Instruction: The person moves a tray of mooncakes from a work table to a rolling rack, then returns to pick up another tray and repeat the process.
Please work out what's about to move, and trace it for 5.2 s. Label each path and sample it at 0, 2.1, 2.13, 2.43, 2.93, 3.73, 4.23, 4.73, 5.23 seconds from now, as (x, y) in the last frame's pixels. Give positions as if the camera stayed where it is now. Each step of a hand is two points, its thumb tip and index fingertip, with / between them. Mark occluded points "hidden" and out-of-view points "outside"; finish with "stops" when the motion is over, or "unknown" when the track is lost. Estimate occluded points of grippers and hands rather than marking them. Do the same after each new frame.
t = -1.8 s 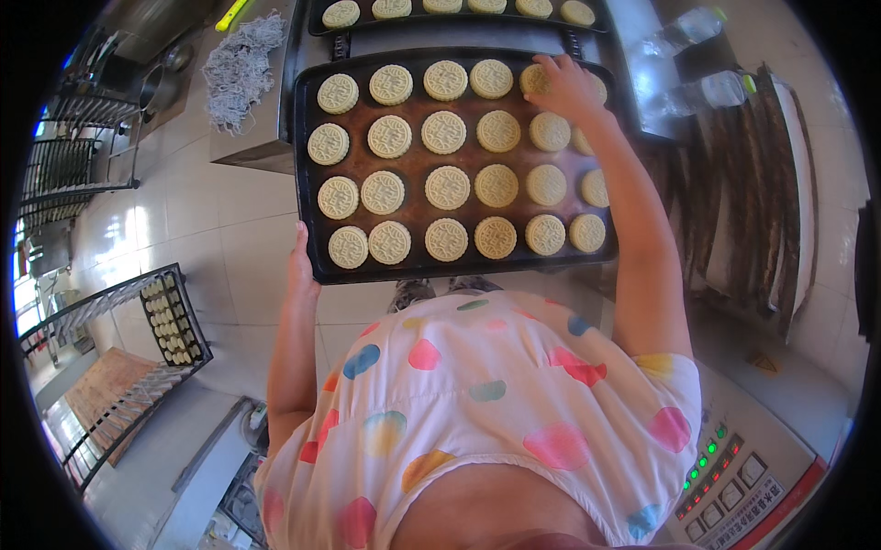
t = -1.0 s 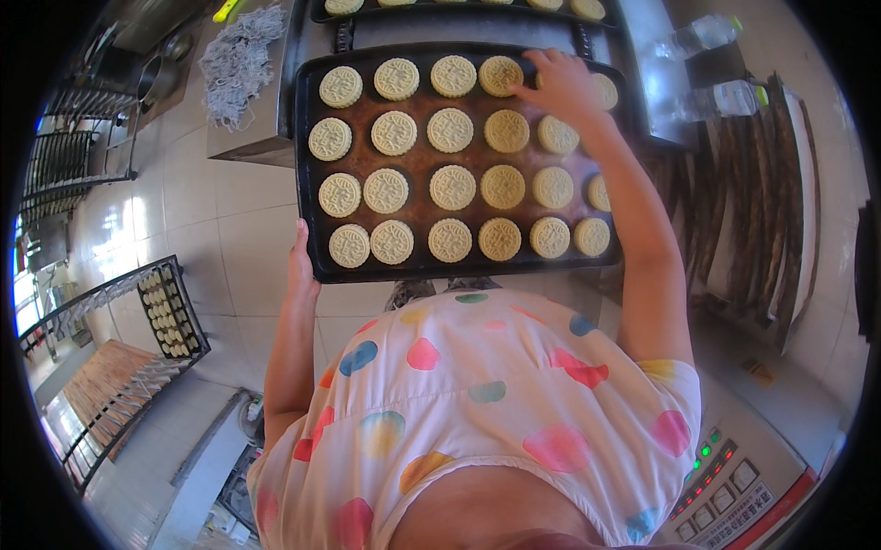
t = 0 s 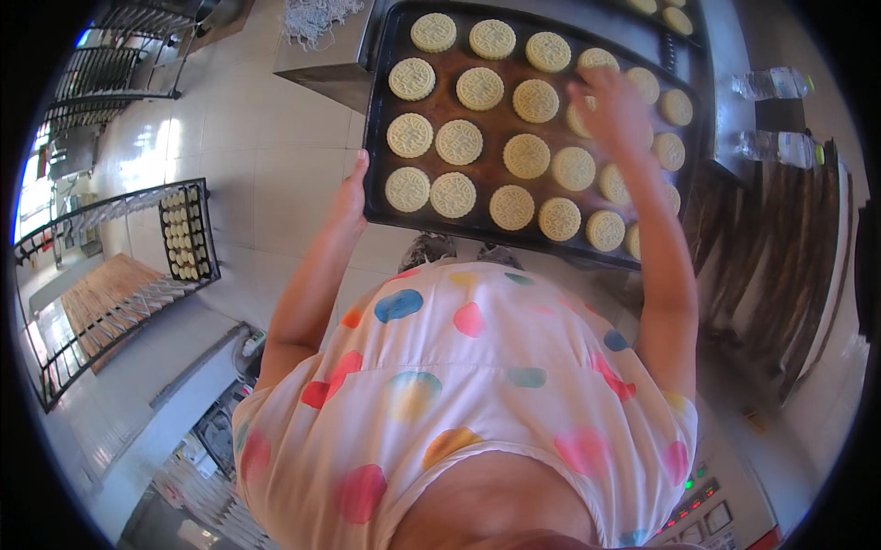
round patterned mooncake: (640, 87) (622, 89) (624, 89) (623, 87) (631, 89) stops
round patterned mooncake: (458, 142) (464, 138) (466, 138) (468, 136) (475, 136) (462, 132) stops
left hand: (363, 152)/(387, 159) (380, 143)/(406, 159) (380, 144)/(406, 159) (378, 143)/(407, 157) (379, 142)/(405, 153) (370, 143)/(388, 145) stops
right hand: (575, 90)/(585, 73) (454, 152)/(464, 114) (456, 154)/(466, 114) (460, 157)/(461, 120) (539, 165)/(561, 141) (604, 194)/(610, 156) (608, 186)/(620, 158) (557, 178)/(566, 142) (562, 173)/(571, 145)

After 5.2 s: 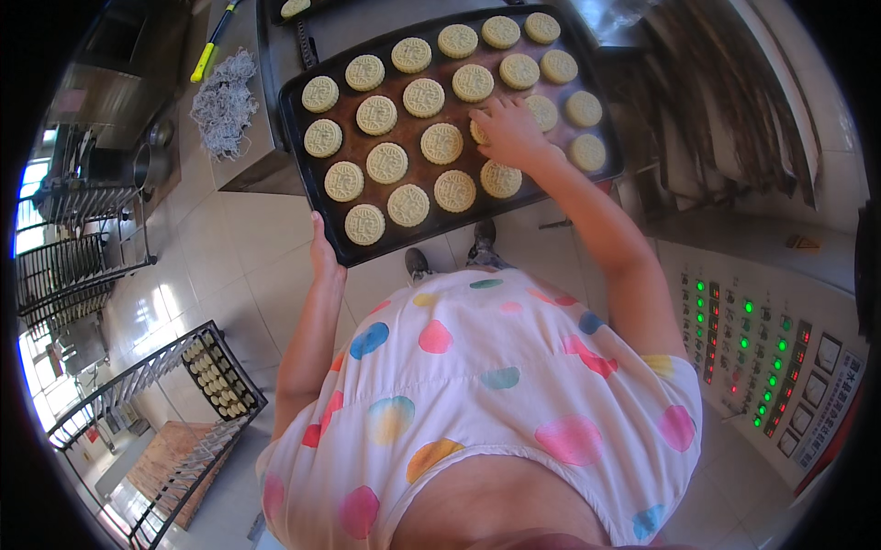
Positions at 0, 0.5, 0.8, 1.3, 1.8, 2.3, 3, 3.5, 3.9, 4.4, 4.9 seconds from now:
black baking tray of mooncakes: (452, 124) (453, 122) (457, 107) (436, 54) (418, 30) (402, 20) (403, 21) (408, 13) (412, 7) stops
round patterned mooncake: (501, 32) (499, 31) (504, 30) outside outside outside outside outside outside stops
round patterned mooncake: (387, 164) (384, 165) (385, 160) (365, 109) (357, 87) (368, 90) (365, 87) (357, 75) (354, 64) stops
left hand: (315, 215)/(336, 208) (316, 215)/(335, 209) (312, 209)/(331, 207) (294, 161)/(310, 171) (291, 136)/(306, 161) (299, 139)/(320, 165) (293, 149)/(316, 157) (285, 138)/(308, 145) (285, 127)/(307, 133) (283, 121)/(306, 128) (285, 117)/(306, 126)
right hand: (484, 145)/(476, 116) (629, 119)/(638, 117) (609, 127)/(608, 133) (587, 70)/(587, 82) (575, 48)/(578, 71) (580, 50)/(590, 71) (578, 48)/(579, 67) (586, 44)/(579, 60) (578, 34)/(573, 47) (577, 30)/(570, 42) (573, 27)/(568, 40)

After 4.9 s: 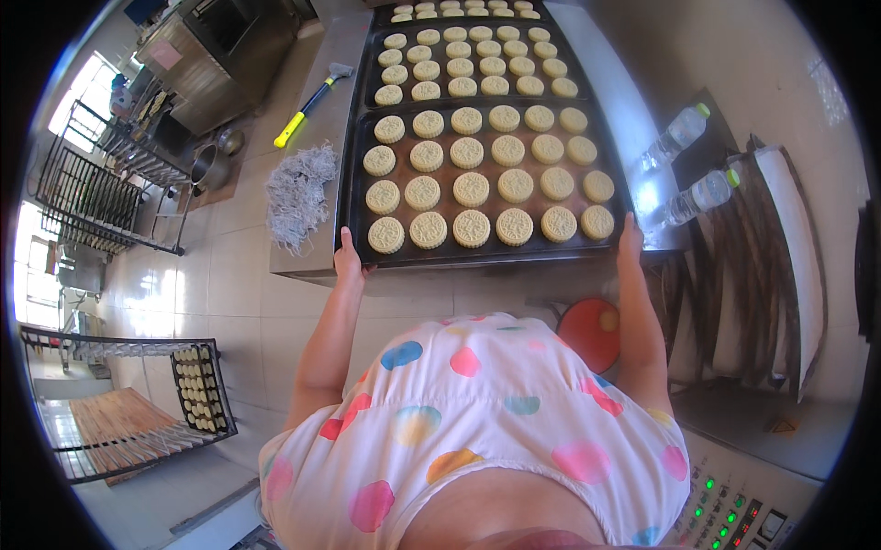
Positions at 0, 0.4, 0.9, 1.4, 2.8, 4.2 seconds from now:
black baking tray of mooncakes: (490, 170) (489, 170) (490, 165) (477, 161) (431, 194) (431, 194)
round patterned mooncake: (540, 118) (537, 118) (538, 111) (523, 105) hidden hidden
left hand: (346, 226)/(362, 238) (345, 226)/(363, 238) (346, 220)/(362, 232) (342, 230)/(364, 238) (261, 454)/(268, 451) (210, 426)/(212, 426)
right hand: (631, 209)/(623, 218) (631, 212)/(621, 222) (630, 207)/(620, 216) (626, 213)/(617, 213) (247, 346)/(250, 349) (196, 360)/(197, 360)

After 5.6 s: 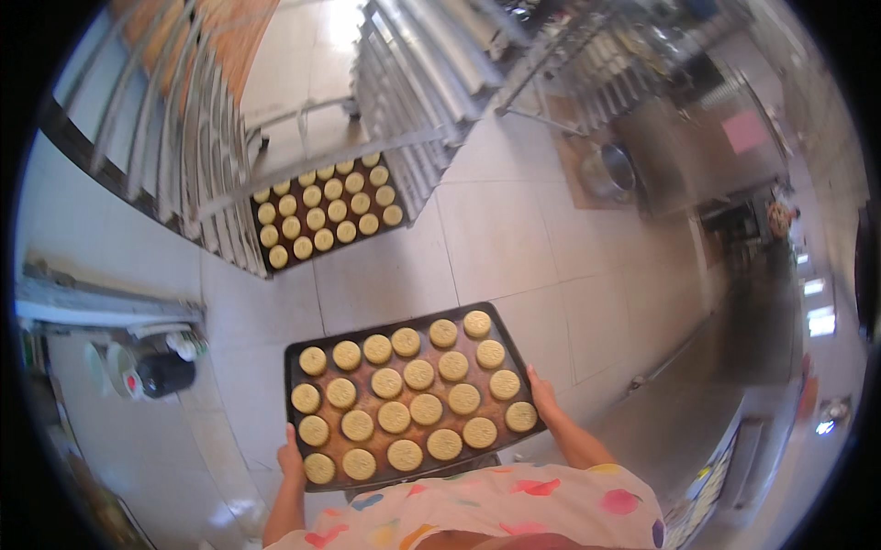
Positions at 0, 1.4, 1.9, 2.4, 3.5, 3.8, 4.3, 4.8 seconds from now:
black baking tray of mooncakes: (407, 395) outside outside outside outside outside outside outside
round patterned mooncake: (405, 341) outside outside outside outside outside outside outside
round patterned mooncake: (387, 382) outside outside outside outside outside outside outside
left hand: (289, 426)/(300, 446) outside outside outside unknown
right hand: (531, 367)/(527, 387) outside outside outside outside outside outside outside

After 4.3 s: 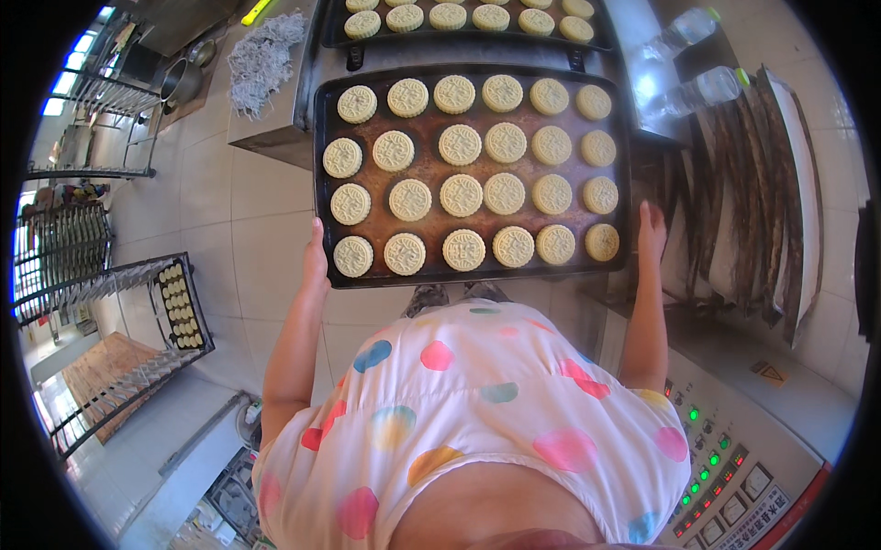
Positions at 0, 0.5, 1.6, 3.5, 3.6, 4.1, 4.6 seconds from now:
black baking tray of mooncakes: (480, 170) (487, 163) (499, 160) (499, 161) (496, 159) stops
round patterned mooncake: (502, 94) (513, 89) (529, 90) stops
round patterned mooncake: (460, 144) (466, 134) (489, 130) (483, 128) (481, 130) (479, 131) (472, 126)
left hand: (316, 220)/(335, 225) (316, 200)/(334, 205) (336, 193)/(357, 205) (329, 194)/(349, 201) stops
right hand: (645, 203)/(646, 203) (638, 218)/(626, 220) (416, 198)/(422, 161) (485, 147)/(501, 119) (465, 142)/(483, 111) (462, 142)/(476, 111) (578, 256)/(595, 226)

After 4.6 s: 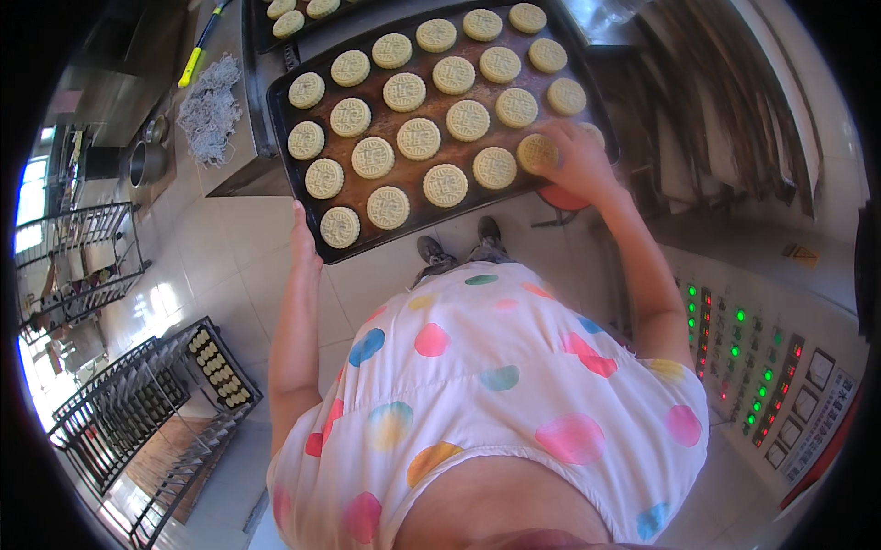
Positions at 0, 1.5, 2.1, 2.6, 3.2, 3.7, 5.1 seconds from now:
right hand: (542, 163)/(545, 128) (608, 112)/(600, 124) (609, 118)/(605, 122) stops

